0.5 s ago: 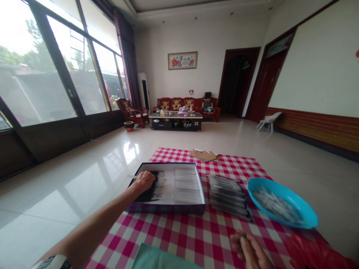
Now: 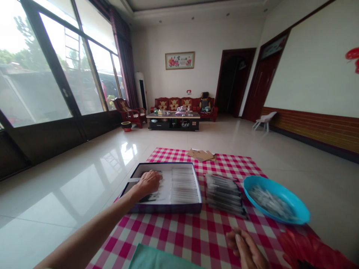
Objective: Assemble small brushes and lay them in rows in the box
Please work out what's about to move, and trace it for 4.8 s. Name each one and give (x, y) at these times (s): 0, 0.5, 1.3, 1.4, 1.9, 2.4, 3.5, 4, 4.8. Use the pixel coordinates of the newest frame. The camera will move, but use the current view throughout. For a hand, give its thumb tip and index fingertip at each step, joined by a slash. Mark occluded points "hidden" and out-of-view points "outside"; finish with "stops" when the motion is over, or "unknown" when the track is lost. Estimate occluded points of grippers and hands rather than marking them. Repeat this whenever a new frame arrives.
clear plastic pen barrel: (138, 180) (228, 230) (223, 226) (223, 225) (231, 236) (232, 240) (233, 237) (232, 236) (227, 234)
small translucent end cap: hidden hidden hidden hidden hidden (237, 238) (240, 234) (239, 231) hidden

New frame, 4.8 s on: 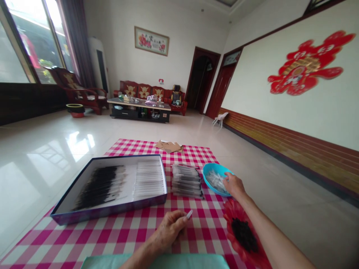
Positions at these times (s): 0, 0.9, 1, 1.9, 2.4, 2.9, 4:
clear plastic pen barrel: (187, 217) (186, 207) (177, 192) hidden hidden hidden hidden
clear plastic pen barrel: hidden hidden hidden (186, 199) (186, 200) (179, 202) (186, 210)
left hand: (188, 216)/(185, 227) (185, 209)/(186, 212) (175, 194)/(177, 194) (177, 195)/(180, 195) (179, 210)/(179, 217) (180, 205)/(179, 212) (182, 214)/(184, 215)
right hand: (224, 179)/(220, 175) (193, 212)/(190, 207) (193, 212)/(190, 206) (193, 209)/(193, 197) (193, 207)/(191, 204) (183, 218)/(181, 210) (191, 208)/(189, 209)

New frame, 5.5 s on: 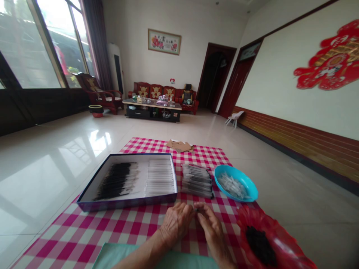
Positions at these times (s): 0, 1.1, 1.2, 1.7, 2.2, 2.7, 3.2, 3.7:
clear plastic pen barrel: (194, 210) (193, 211) (193, 211) (193, 212) (179, 214) (178, 213) (181, 212) (192, 212)
right hand: (200, 212)/(198, 205) (199, 211)/(197, 210) (199, 213)/(197, 209) (199, 210)/(197, 211) (209, 213)/(207, 207) (228, 183)/(225, 183) (251, 219)/(245, 215) (199, 214)/(197, 214)

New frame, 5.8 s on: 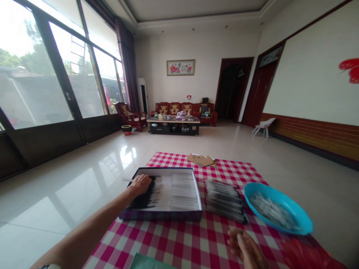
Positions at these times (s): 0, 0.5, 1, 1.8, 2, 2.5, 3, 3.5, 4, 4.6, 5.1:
clear plastic pen barrel: (130, 180) (210, 226) (216, 231) (226, 238) (225, 236) (225, 242) (220, 238) (224, 244) (224, 238) stops
left hand: (149, 183)/(150, 187) (199, 198)/(197, 197) (201, 222)/(200, 223) (219, 238)/(221, 243) (217, 238)/(219, 241) (224, 240)/(217, 250) (217, 239)/(216, 243) (223, 245)/(216, 254) (219, 242)/(220, 250) (225, 243)/(220, 248) (223, 243)/(221, 250)

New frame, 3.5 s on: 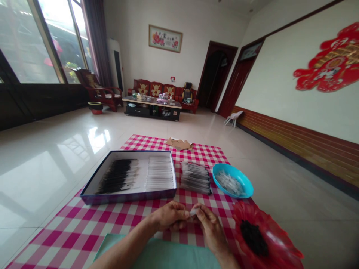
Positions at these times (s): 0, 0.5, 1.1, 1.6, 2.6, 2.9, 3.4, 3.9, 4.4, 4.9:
clear plastic pen barrel: (192, 213) (193, 208) (197, 208) (195, 209) (193, 213) (187, 207) (187, 207) (188, 207) (165, 172) hidden
small translucent end cap: (196, 211) (198, 208) (201, 205) (202, 205) (204, 206) (204, 199) hidden hidden hidden hidden
left hand: (192, 213)/(185, 221) (189, 211)/(189, 217) (194, 212)/(189, 216) (192, 212)/(190, 217) (193, 214)/(188, 224) (189, 210)/(186, 216) (187, 210)/(187, 214) (187, 211)/(188, 215) (166, 177)/(169, 176) (166, 175)/(168, 173)
right hand: (199, 210)/(195, 207) (199, 206)/(198, 203) (203, 207)/(199, 201) (200, 206)/(197, 203) (209, 203)/(203, 201) (204, 201)/(199, 199) (228, 174)/(226, 176) (198, 197)/(195, 194) (195, 208)/(191, 203) (199, 206)/(194, 198)

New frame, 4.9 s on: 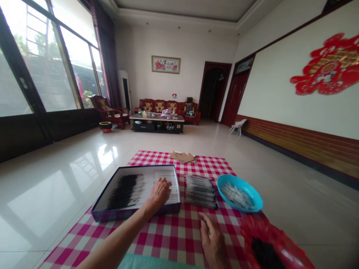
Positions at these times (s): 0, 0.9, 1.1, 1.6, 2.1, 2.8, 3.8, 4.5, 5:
clear pen with black tip: hidden (200, 213) (199, 214) (192, 213) (198, 220) (194, 225) (194, 226) (178, 228) (177, 227)
left hand: (169, 189)/(172, 187) (195, 237)/(197, 244) (194, 236)/(196, 243) (195, 230)/(200, 220) (185, 225)/(191, 220) (192, 227)/(193, 231) (192, 226)/(193, 231) (189, 224)/(192, 226) (189, 224)/(192, 225)
right hand: (204, 222)/(200, 213) (203, 217)/(198, 207) (203, 218)/(197, 210) (202, 221)/(197, 216) (209, 222)/(207, 216) (199, 221)/(198, 225) (200, 223)/(198, 223) (205, 223)/(201, 219) (252, 229)/(247, 225)

